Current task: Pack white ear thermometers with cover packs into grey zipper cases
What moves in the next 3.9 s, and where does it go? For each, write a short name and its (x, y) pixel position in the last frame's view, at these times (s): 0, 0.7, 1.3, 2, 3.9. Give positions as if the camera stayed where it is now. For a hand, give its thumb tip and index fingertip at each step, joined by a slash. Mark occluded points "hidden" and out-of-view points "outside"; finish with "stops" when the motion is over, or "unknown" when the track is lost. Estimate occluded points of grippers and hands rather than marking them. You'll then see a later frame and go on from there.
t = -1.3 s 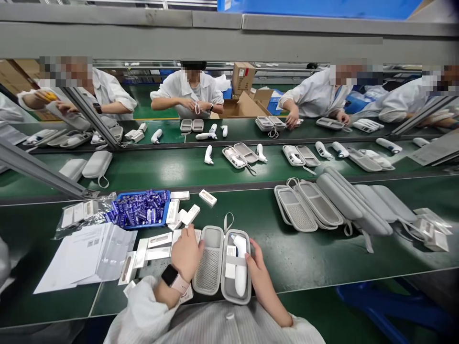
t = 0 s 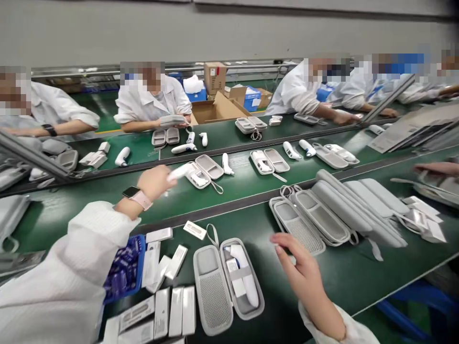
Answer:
white ear thermometer: (179, 173) (288, 262) (330, 254) (274, 213) outside
white cover pack box: (194, 229) (207, 231) (325, 237) (269, 202) outside
grey zipper case: (310, 220) (310, 220) (299, 214) (227, 214) outside
left hand: (180, 184)/(175, 186) (209, 236)/(211, 231) (310, 251)/(307, 247) (207, 228)/(207, 236) outside
right hand: (277, 247)/(270, 240) (281, 256)/(280, 251) (341, 236)/(336, 230) (279, 198)/(281, 193) outside

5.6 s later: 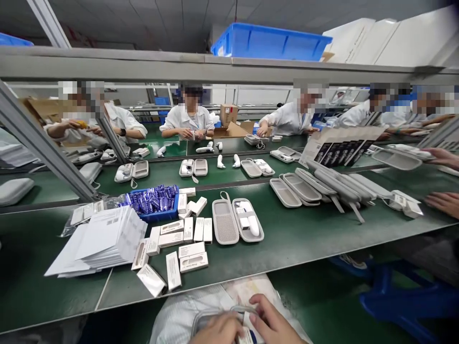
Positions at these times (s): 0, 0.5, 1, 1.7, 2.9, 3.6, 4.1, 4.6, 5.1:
white cover pack box: (245, 337) (272, 331) hidden hidden hidden hidden hidden hidden hidden
grey zipper case: (226, 327) (253, 324) (225, 184) (202, 155) (220, 164) (201, 152) (217, 146) (208, 140) (208, 150)
right hand: (253, 316)/(247, 311) (278, 287)/(269, 267) (261, 182)/(242, 178) (212, 185)/(211, 193) (236, 168)/(244, 176) (210, 170)/(210, 157) (226, 164)/(232, 154) (224, 175)/(213, 158) (218, 156)/(224, 153)

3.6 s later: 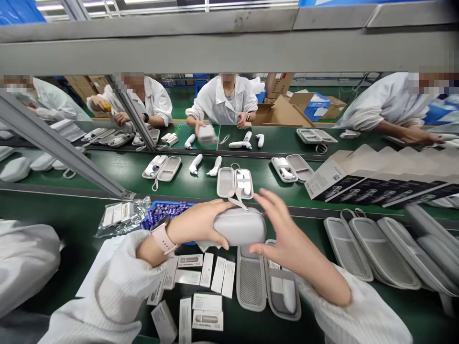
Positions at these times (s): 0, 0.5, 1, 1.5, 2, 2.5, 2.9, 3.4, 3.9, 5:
grey zipper case: (240, 226) (264, 193) (266, 280) (246, 175) (234, 175) (222, 176) (212, 176) stops
white ear thermometer: (195, 164) (195, 164) (195, 164) (195, 164) (161, 154) (154, 136) (225, 200) (318, 253) (311, 256) (308, 256)
white ear thermometer: (215, 166) (215, 166) (215, 166) (215, 166) (215, 166) (182, 128) (298, 247) (342, 280) (331, 259) (329, 260)
left hand: (232, 249)/(241, 208) (227, 220)/(228, 204) (249, 266)/(240, 277) (178, 172)/(171, 179) (167, 153)/(163, 154) (157, 146)/(155, 148) (222, 202)/(223, 197) (326, 258)/(309, 241) (310, 253)/(299, 245) (240, 260)/(239, 244)
right hand: (247, 243)/(250, 211) (269, 206)/(282, 188) (272, 277)/(259, 251) (257, 177)/(267, 170) (206, 164)/(203, 167) (192, 155)/(196, 153) (296, 257)/(297, 256) (335, 286)/(334, 281) (329, 266)/(335, 258) (287, 285)/(286, 272)

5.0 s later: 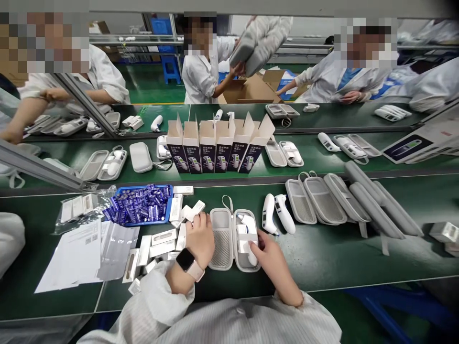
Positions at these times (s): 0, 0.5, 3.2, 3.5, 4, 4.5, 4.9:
grey zipper case: (235, 240) (253, 246) (202, 226) (210, 216) (213, 215) (198, 231) (227, 257)
white ear thermometer: (251, 238) (282, 234) hidden hidden hidden hidden hidden
white cover pack box: (242, 239) (273, 247) hidden hidden hidden hidden hidden
white ear thermometer: hidden hidden (244, 182) (238, 205) (244, 213) stops
left hand: (211, 228)/(210, 215) (210, 216)/(224, 221) (176, 211)/(190, 209) (190, 202)/(202, 198) (199, 209)/(200, 202) (188, 233)/(181, 212) (228, 275)/(216, 224)
right hand: (252, 240)/(253, 231) (288, 244)/(282, 219) (239, 181)/(245, 182) (241, 215)/(245, 210) (223, 241)/(221, 244) (237, 249)/(240, 257) (251, 251)/(256, 269)

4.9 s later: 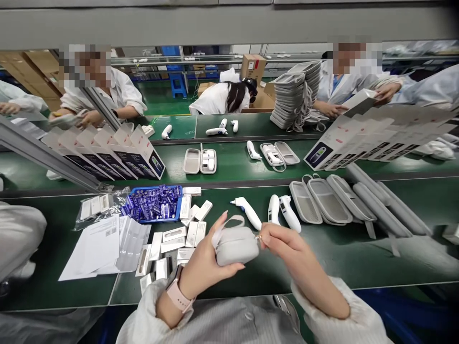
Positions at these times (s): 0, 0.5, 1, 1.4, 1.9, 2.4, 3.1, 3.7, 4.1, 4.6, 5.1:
grey zipper case: (236, 245) (232, 214) (206, 160) (163, 157) stops
white ear thermometer: (247, 212) (247, 212) (247, 212) (247, 212) (247, 212) (247, 212) (249, 217) (257, 227) (285, 235) (313, 244) (340, 226)
white cover pack box: hidden hidden (215, 236) (215, 232) (205, 207) (183, 210) (203, 222) (244, 225) (283, 224) (318, 222) (344, 210)
left hand: (238, 264)/(225, 216) (244, 206)/(228, 180) (214, 151)/(210, 147) (208, 193)/(205, 184) (201, 214)/(209, 201) (179, 206)/(193, 208) (203, 223)/(208, 219) (242, 226)/(244, 221) (285, 231)/(280, 222) (322, 232)/(319, 227) (314, 176)/(310, 175)
right hand: (258, 238)/(264, 254) (263, 214)/(261, 226) (273, 228)/(270, 229) (221, 232)/(216, 226) (214, 207)/(205, 207) (204, 148)/(214, 144) (264, 214)/(241, 209) (259, 219)/(256, 212) (301, 226)/(295, 217) (328, 224)/(324, 220) (353, 207)/(355, 205)

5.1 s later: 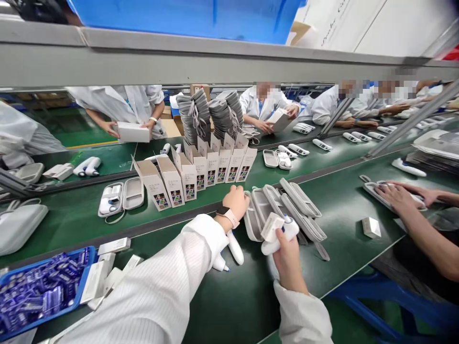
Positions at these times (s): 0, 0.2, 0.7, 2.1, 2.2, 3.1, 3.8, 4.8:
white ear thermometer: (280, 238) (295, 233) (252, 274) (224, 288) (221, 289) (213, 304) (211, 330) (214, 322)
white cover pack box: (272, 227) (287, 226) (225, 285) (186, 300) (184, 302) (175, 322) outside outside
grey zipper case: (260, 214) (245, 217) outside outside outside outside outside outside
left hand: (244, 196)/(242, 195) (237, 192)/(237, 191) (126, 341)/(125, 342) outside/(175, 341) outside/(176, 343) outside outside (131, 333)/(135, 305)
right hand: (276, 225)/(281, 218) (290, 224)/(294, 216) (227, 285)/(232, 265) (182, 301)/(191, 282) (181, 301)/(189, 284) (181, 313)/(188, 283) (187, 321)/(184, 299) (187, 339)/(198, 289)

